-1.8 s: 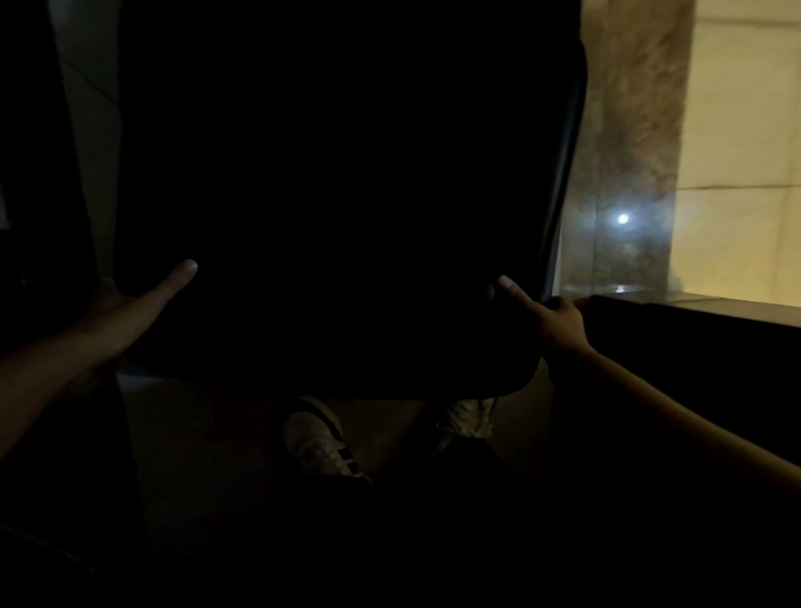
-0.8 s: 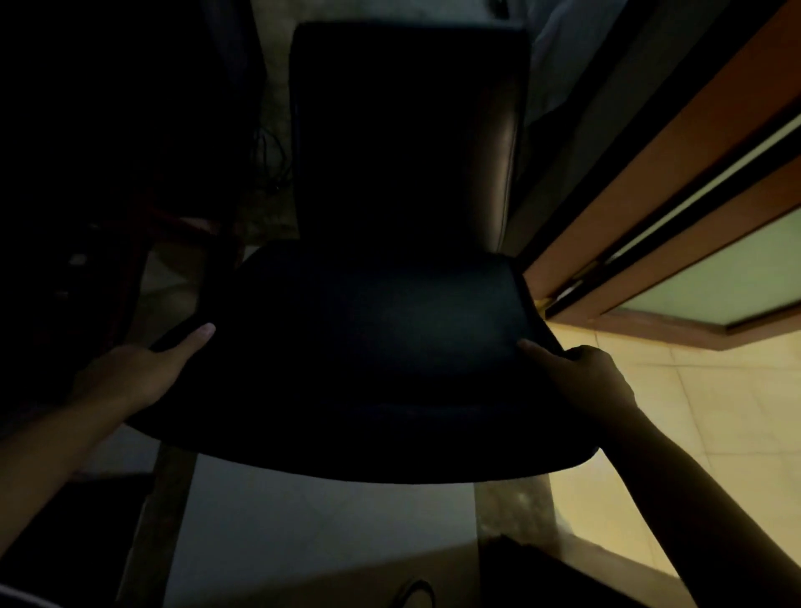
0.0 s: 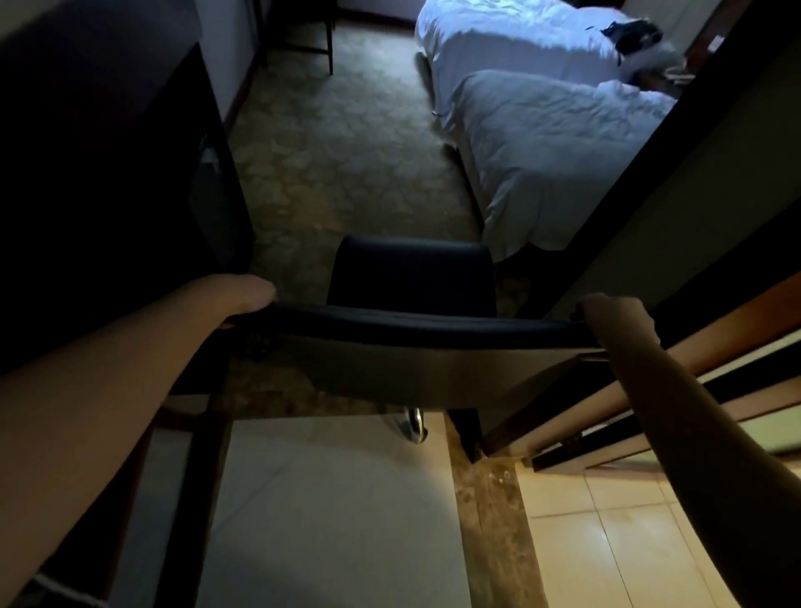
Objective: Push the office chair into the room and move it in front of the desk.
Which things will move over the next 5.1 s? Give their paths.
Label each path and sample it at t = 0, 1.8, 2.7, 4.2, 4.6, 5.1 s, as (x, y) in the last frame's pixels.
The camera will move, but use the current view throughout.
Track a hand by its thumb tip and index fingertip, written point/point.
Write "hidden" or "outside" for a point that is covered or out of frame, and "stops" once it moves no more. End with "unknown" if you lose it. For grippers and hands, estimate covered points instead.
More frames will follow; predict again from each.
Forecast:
black office chair: hidden (498, 222) (389, 122) (395, 28) (400, 10) outside

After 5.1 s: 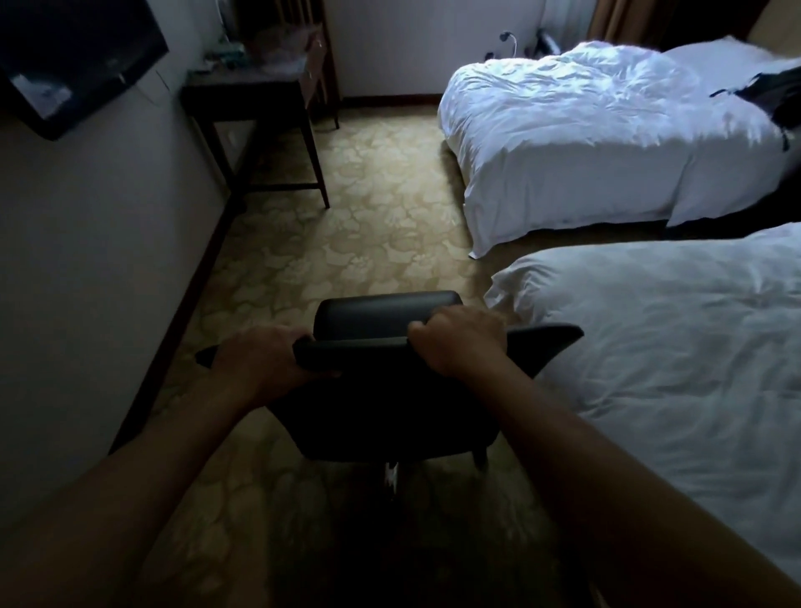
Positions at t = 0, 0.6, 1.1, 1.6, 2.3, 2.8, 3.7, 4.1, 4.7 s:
black office chair: (390, 374) (396, 265) (381, 189) (390, 142) (365, 100) (351, 75) (369, 41) (391, 31) (410, 7)
left hand: (338, 368)/(315, 351) (365, 255)/(341, 251) (362, 180)/(342, 181) (360, 133)/(339, 136) (338, 93)/(325, 98) (334, 67)/(320, 72) (359, 43)/(343, 48) (400, 33)/(386, 35) (420, 2)/(419, 18)
right hand: (415, 319)/(433, 327) (420, 219)/(432, 236) (409, 153)/(420, 173) (396, 115)/(401, 130) (373, 80)/(379, 93) (363, 54)/(369, 65) (380, 24)/(387, 32) (414, 13)/(420, 21) (419, 5)/(425, 10)

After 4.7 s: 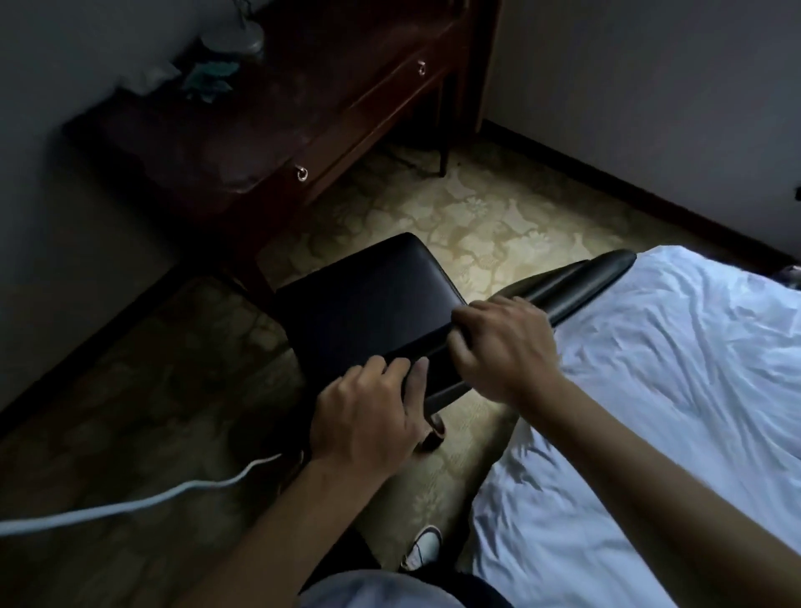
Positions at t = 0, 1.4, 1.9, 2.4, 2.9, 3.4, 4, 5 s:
black office chair: (400, 328) (459, 184) (485, 180) (495, 165) (497, 141) (476, 127) (425, 121) (324, 112)
left hand: (420, 362)/(402, 387) (483, 154)/(477, 183) (480, 148)/(483, 189) (515, 131)/(526, 159) (515, 107)/(525, 135) (479, 97)/(486, 122) (390, 88)/(402, 115) (226, 42)/(247, 63)
right hand: (452, 325)/(472, 347) (501, 135)/(517, 152) (543, 124)/(541, 133) (570, 82)/(582, 84) (555, 60)/(565, 58) (529, 42)/(545, 39) (453, 38)/(468, 41) (304, 18)/(318, 26)

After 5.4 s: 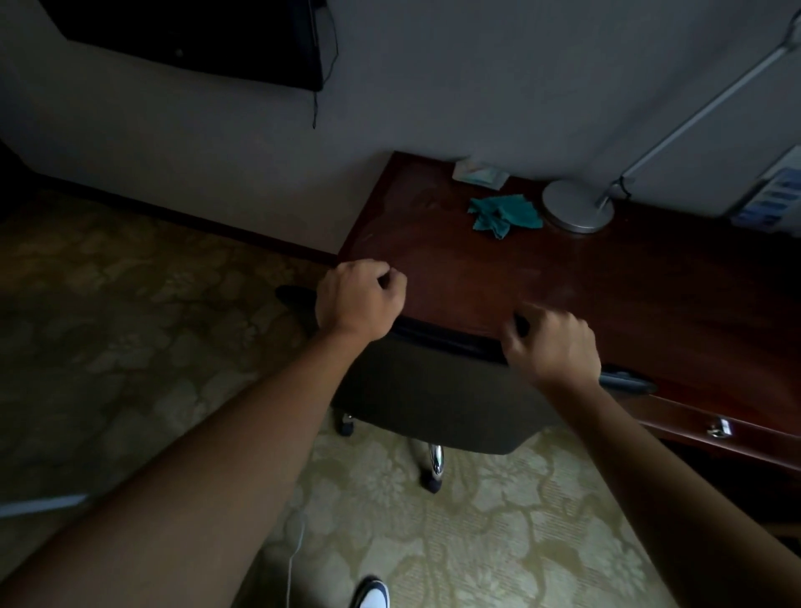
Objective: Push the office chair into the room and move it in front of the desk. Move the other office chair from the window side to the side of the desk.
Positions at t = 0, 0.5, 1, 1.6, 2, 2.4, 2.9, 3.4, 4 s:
black office chair: (438, 382) (437, 388) (434, 364) (476, 406) (476, 406) hidden hidden hidden hidden
left hand: (392, 272)/(377, 301) (386, 286)/(373, 314) (397, 249)/(385, 277) (505, 315)/(500, 345) outside unknown
right hand: (511, 318)/(522, 340) (501, 340)/(510, 361) (512, 300)/(519, 322) (644, 393)/(643, 415) outside unknown

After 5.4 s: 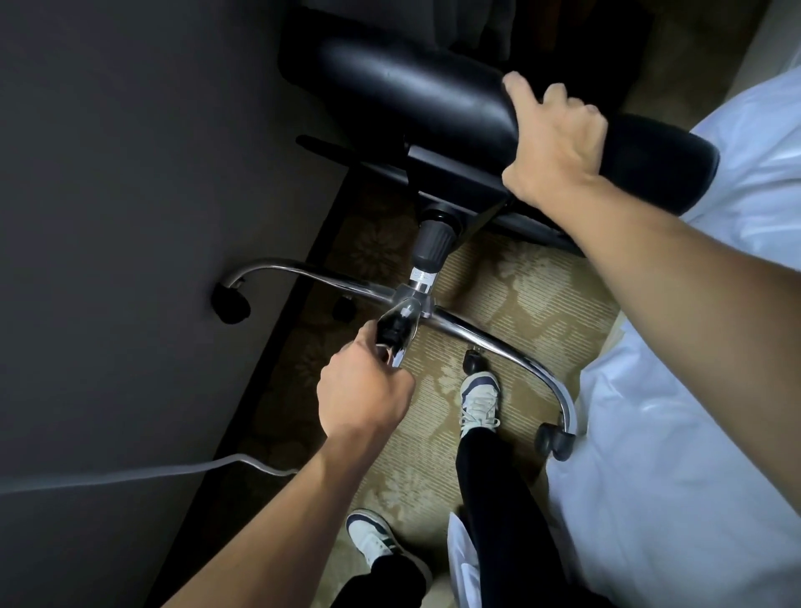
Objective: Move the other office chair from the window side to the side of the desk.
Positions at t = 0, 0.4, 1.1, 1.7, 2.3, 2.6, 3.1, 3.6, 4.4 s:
black office chair with worn seat: (457, 163) (440, 181) (395, 277) (369, 378) (351, 426) (339, 488) (332, 523) (326, 542) outside
left hand: (387, 376)/(378, 321) (362, 446)/(351, 379) (325, 546)/(307, 485) (314, 596)/(291, 543) outside/(284, 566) outside (141, 607)/(121, 522) outside/(91, 523) outside
right hand: (525, 174)/(521, 85) (490, 235)/(488, 138) (430, 387)/(410, 307) outside/(338, 500) outside/(324, 602) outside outside outside outside

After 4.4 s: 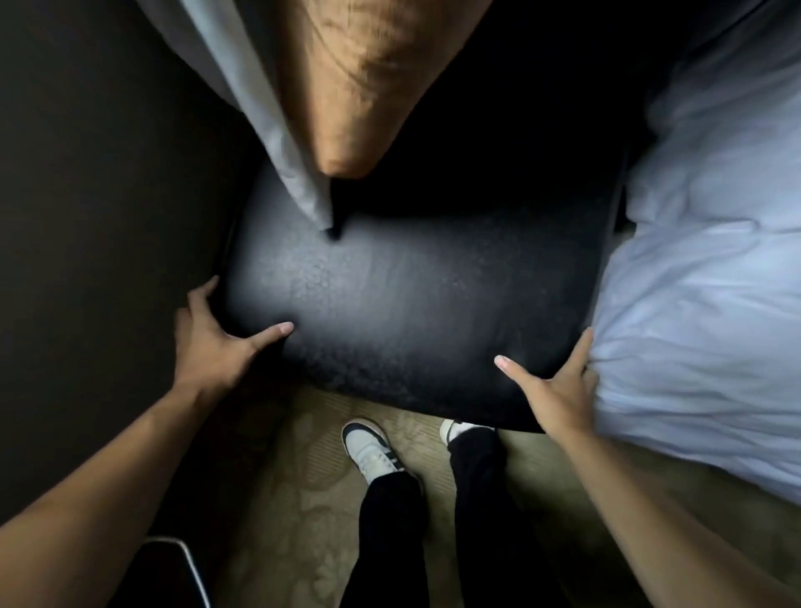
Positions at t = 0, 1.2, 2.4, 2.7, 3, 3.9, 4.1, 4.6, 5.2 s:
black office chair with worn seat: (425, 276) outside outside outside outside outside outside outside outside
right hand: (498, 357)/(589, 329) outside unknown

